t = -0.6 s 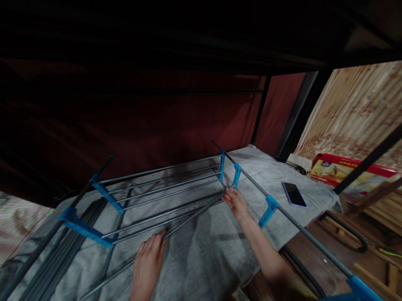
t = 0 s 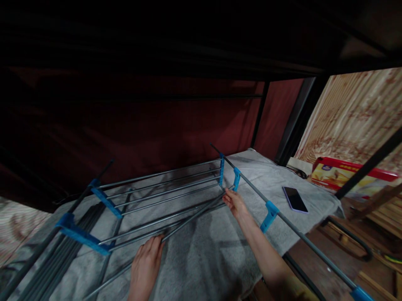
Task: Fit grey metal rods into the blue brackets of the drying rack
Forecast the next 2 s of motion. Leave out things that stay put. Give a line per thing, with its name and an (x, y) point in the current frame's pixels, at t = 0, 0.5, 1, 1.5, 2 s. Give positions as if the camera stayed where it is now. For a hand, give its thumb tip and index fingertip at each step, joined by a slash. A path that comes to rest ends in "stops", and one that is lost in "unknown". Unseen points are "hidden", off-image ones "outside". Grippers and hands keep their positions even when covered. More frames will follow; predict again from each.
grey metal rod: (172, 232) (169, 230) (177, 219) (175, 217) (180, 213)
left hand: (160, 245)/(164, 240) (159, 240)/(162, 236) (154, 233)/(161, 228) (157, 226)/(161, 225) (157, 225)/(160, 223)

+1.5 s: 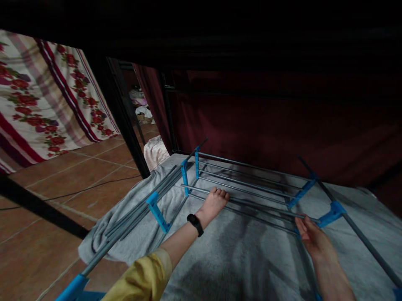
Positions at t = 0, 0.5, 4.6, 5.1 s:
grey metal rod: (236, 201) (241, 201) (227, 244) (235, 261)
right hand: (303, 218)/(307, 220) (303, 219)/(308, 219) (311, 292)/(311, 295) outside

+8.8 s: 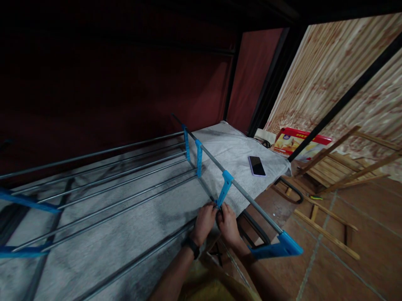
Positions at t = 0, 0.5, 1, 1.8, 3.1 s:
grey metal rod: (157, 248) (156, 248) (146, 257) (149, 256) (150, 254)
right hand: (221, 214)/(217, 203) (220, 216)/(218, 203) (220, 215)/(218, 205) (219, 212)/(221, 210) (216, 230)/(220, 213)

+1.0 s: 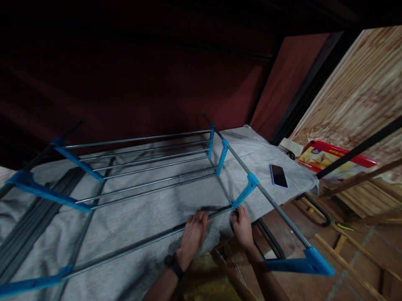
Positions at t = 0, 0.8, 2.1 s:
left hand: (206, 222)/(208, 220) (204, 225)/(207, 223) (197, 227)/(201, 223)
right hand: (234, 215)/(233, 206) (234, 212)/(236, 211) (230, 228)/(235, 213)

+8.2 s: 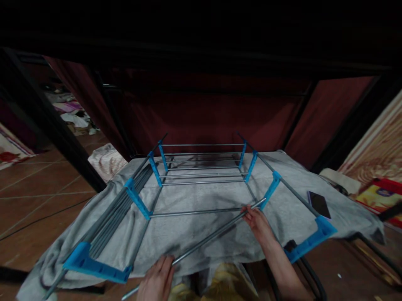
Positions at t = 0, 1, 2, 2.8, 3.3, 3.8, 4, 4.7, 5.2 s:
grey metal rod: (204, 242) (211, 218) (211, 225) (200, 214) (200, 200) (203, 196) (202, 197) (199, 191) (210, 186)
left hand: (174, 262)/(178, 259) (199, 221)/(203, 218) (198, 228)/(202, 223) (186, 220)/(189, 217) (188, 205)/(195, 202) (189, 199)/(195, 198) (189, 199)/(195, 198) (192, 196)/(192, 195) (171, 192)/(171, 190)
right hand: (248, 207)/(249, 209) (250, 219)/(250, 219) (253, 219)/(253, 219) (247, 198)/(249, 201) (245, 189)/(248, 191) (243, 189)/(246, 191) (242, 189)/(245, 190) (242, 178)/(247, 183) (252, 180)/(259, 179)

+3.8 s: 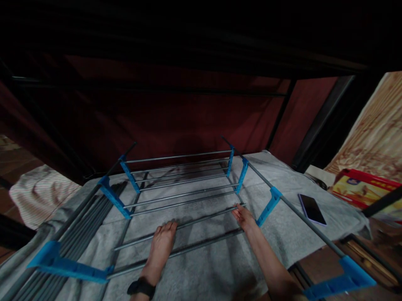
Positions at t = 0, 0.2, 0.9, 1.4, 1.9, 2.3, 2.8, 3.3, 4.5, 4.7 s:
grey metal rod: (188, 223) (188, 224) (183, 220) (196, 211) (199, 211) (196, 207) (188, 210) (178, 211) (192, 206) (191, 205)
left hand: (169, 233)/(178, 227) (170, 232)/(178, 226) (174, 227)/(174, 226) (142, 230)/(143, 226) (128, 228)/(120, 226) (122, 220)/(114, 223) (125, 229)/(116, 233) (129, 232)/(125, 231) (143, 210)/(138, 208) (142, 202)/(136, 202)
right hand: (235, 205)/(239, 207) (235, 204)/(238, 206) (234, 193)/(240, 198) (246, 194)/(252, 191) (247, 199)/(253, 195) (245, 197)/(252, 194) (242, 191)/(248, 190) (236, 182)/(241, 187) (241, 201)/(247, 197) (241, 206)/(246, 202)

